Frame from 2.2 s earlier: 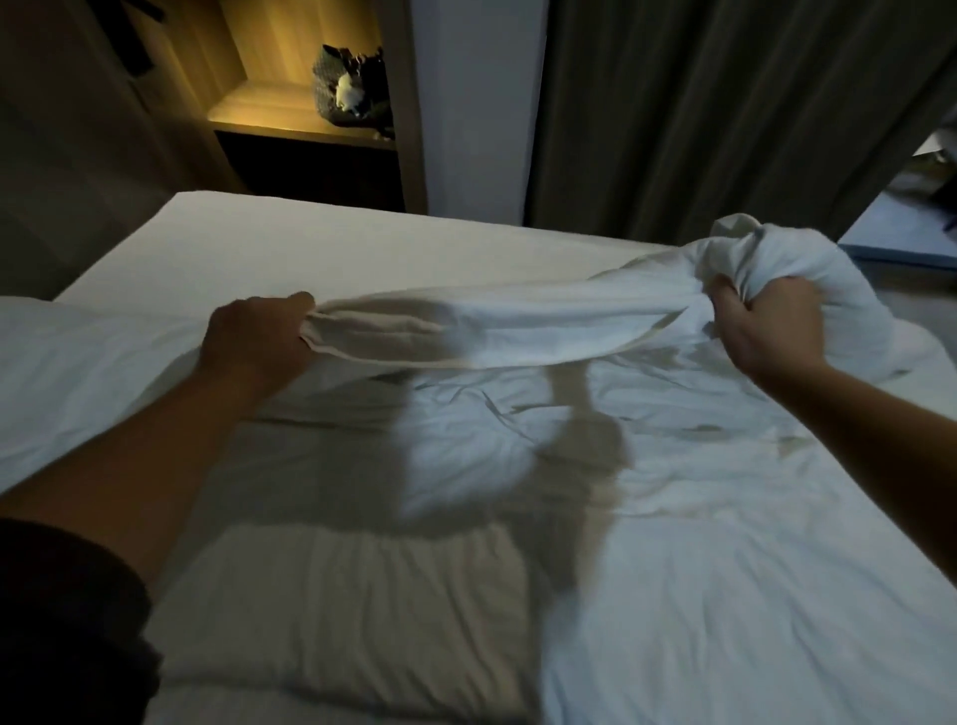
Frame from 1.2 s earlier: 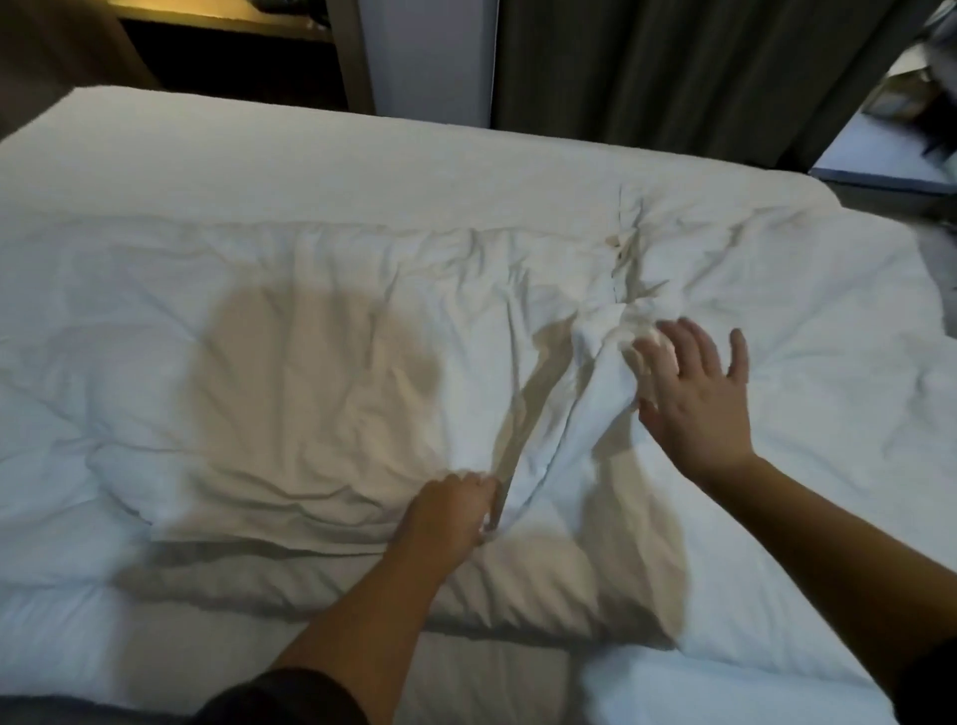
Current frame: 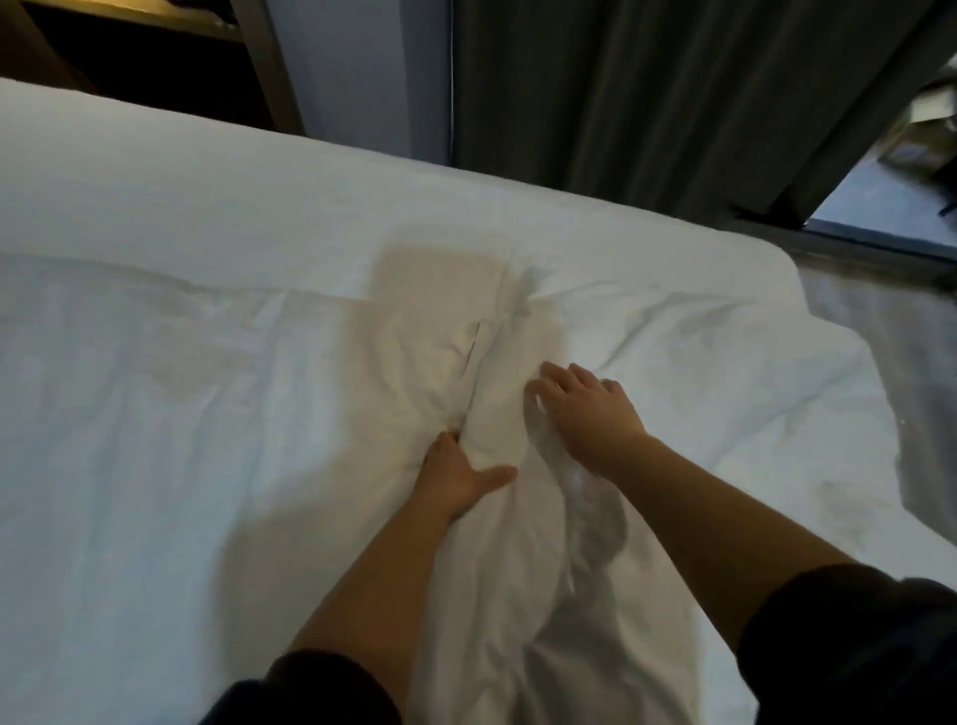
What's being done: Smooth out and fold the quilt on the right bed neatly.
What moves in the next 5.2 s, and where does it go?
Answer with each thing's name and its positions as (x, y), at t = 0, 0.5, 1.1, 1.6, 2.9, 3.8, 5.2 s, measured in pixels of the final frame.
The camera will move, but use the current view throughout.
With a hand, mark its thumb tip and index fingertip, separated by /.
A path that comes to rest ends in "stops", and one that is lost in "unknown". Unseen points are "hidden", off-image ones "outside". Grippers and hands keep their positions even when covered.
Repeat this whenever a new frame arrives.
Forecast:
white quilt: (389, 463) (398, 423) (350, 540) (383, 596) (501, 665) (285, 613) outside
left hand: (521, 472)/(458, 442) (521, 434)/(469, 425) (620, 603)/(600, 556) outside outside outside outside
right hand: (559, 413)/(531, 375) (517, 363)/(495, 328) (737, 521)/(758, 506) outside outside outside outside

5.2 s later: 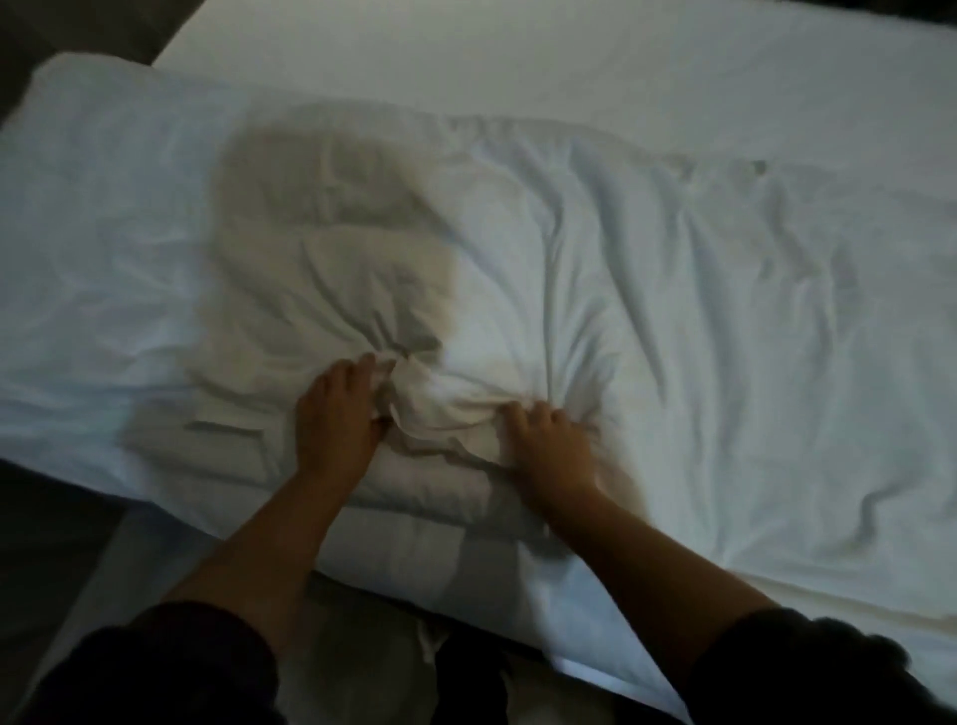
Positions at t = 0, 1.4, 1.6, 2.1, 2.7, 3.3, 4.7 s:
white quilt: (568, 329) (57, 198) (110, 207) (102, 225) (169, 215) (243, 245) (476, 307)
left hand: (377, 433)/(367, 379) outside outside outside (64, 227)/(63, 188) (147, 153)/(132, 126) (438, 221)/(431, 187)
right hand: (511, 452)/(512, 405) outside outside outside (100, 213)/(114, 177) (285, 185)/(321, 162) (506, 241)/(522, 205)

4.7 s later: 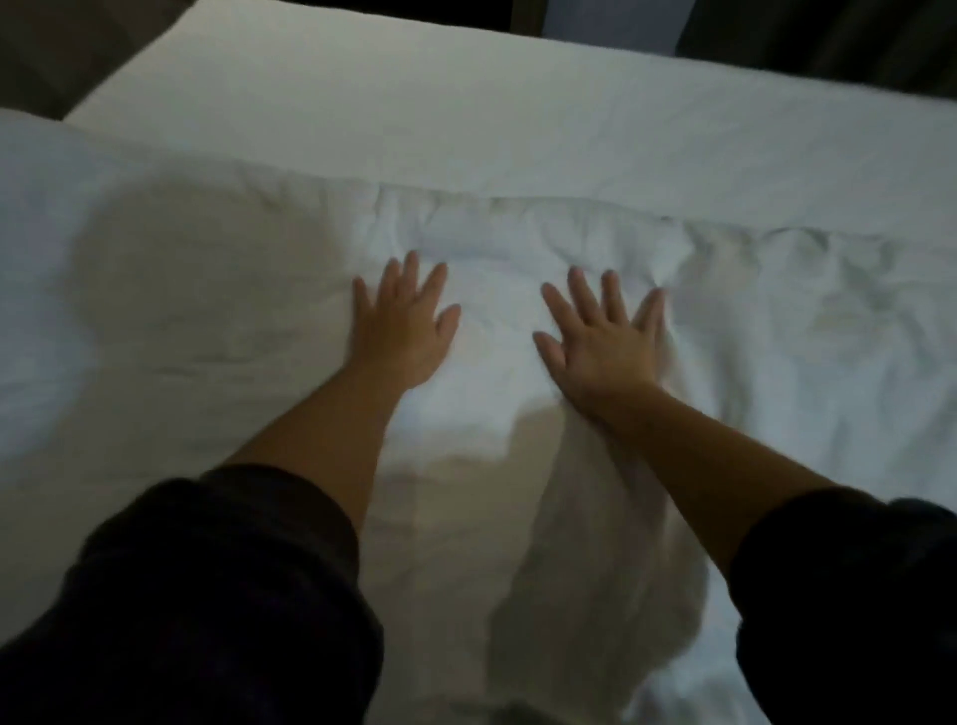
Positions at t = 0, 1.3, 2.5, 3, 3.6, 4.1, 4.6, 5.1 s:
white quilt: (508, 419) (645, 501) (941, 460) outside outside outside outside outside
left hand: (451, 311)/(435, 268) (525, 622)/(486, 543) (922, 378)/(861, 330) outside outside outside outside outside
right hand: (545, 334)/(556, 287) (818, 642)/(823, 574) outside outside outside outside outside outside

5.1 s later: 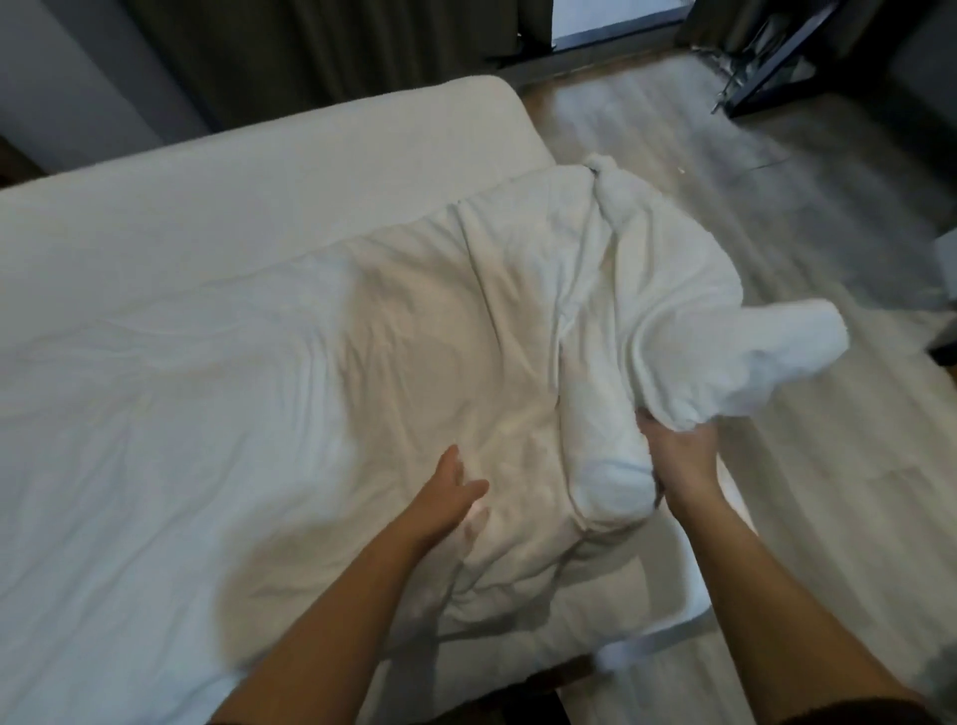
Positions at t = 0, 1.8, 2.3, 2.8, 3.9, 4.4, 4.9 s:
white quilt: (389, 419) outside (73, 484) outside outside outside outside
left hand: (485, 476)/(454, 440) outside (54, 383)/(73, 383) outside outside outside outside
right hand: (630, 406)/(669, 391) (76, 539)/(103, 493) (138, 432)/(173, 378) outside/(39, 397) outside/(12, 601) (24, 693)/(65, 619) (27, 689)/(76, 613)

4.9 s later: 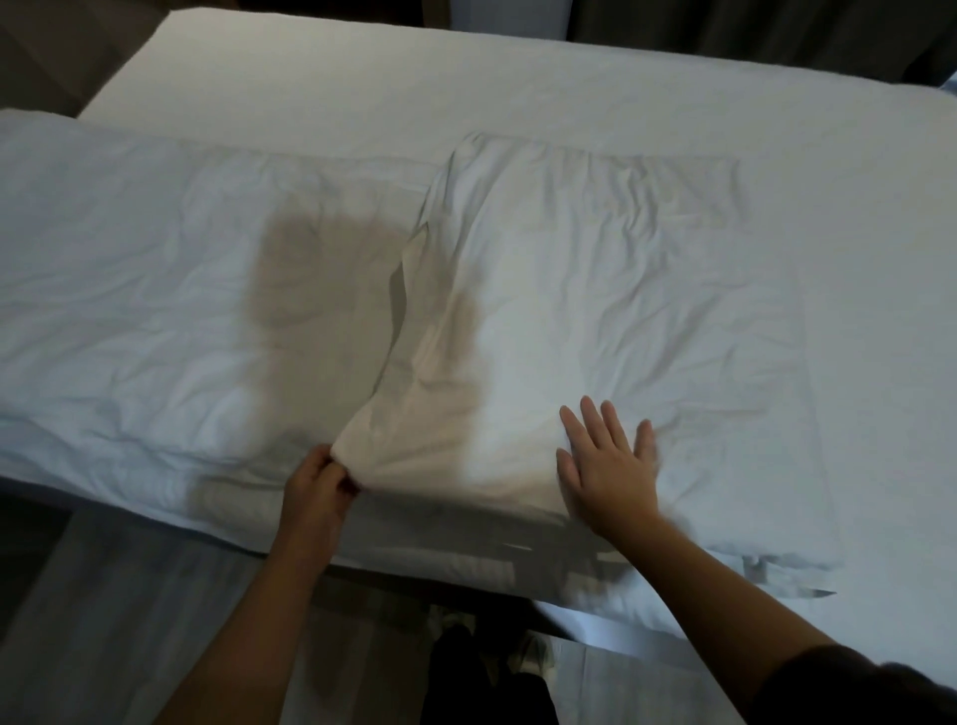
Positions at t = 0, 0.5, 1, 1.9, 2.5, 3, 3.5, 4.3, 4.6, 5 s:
white quilt: (411, 344) (428, 333) (463, 337) (553, 283) (539, 308) (446, 340) (354, 345) (141, 297) (73, 279) (15, 265)
left hand: (348, 466)/(357, 457) (489, 414)/(487, 363) (548, 317)/(532, 276) (579, 210)/(570, 182) (572, 258)/(561, 231) (511, 389)/(499, 348) (299, 477)/(291, 442) (64, 408)/(67, 387) outside outside
right hand: (564, 447)/(567, 408) (614, 420)/(629, 377) (676, 336)/(702, 301) (647, 222)/(661, 198) (662, 264)/(668, 241) (602, 389)/(612, 352) (388, 424)/(421, 377) (118, 394)/(139, 359) outside/(7, 347) outside

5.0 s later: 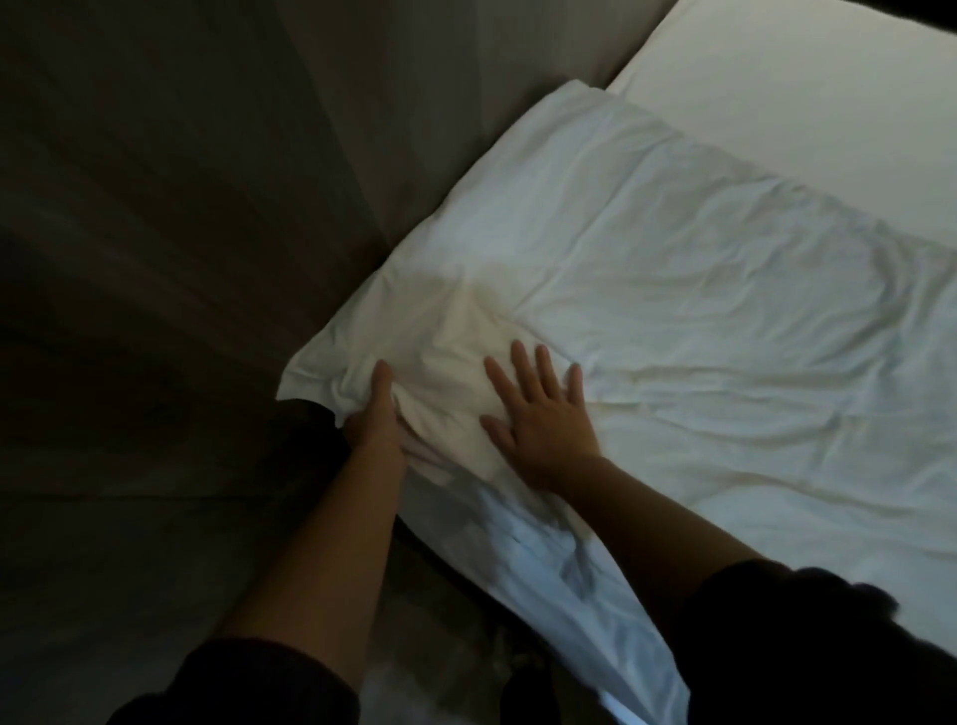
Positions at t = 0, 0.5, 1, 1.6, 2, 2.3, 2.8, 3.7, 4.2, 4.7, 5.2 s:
white quilt: (658, 359) (811, 431) outside outside outside outside outside outside outside outside outside
left hand: (385, 352)/(369, 395) (566, 367)/(525, 321) outside outside outside outside outside outside outside outside outside
right hand: (487, 416)/(492, 359) (659, 269)/(606, 286) outside outside outside outside outside outside outside outside outside

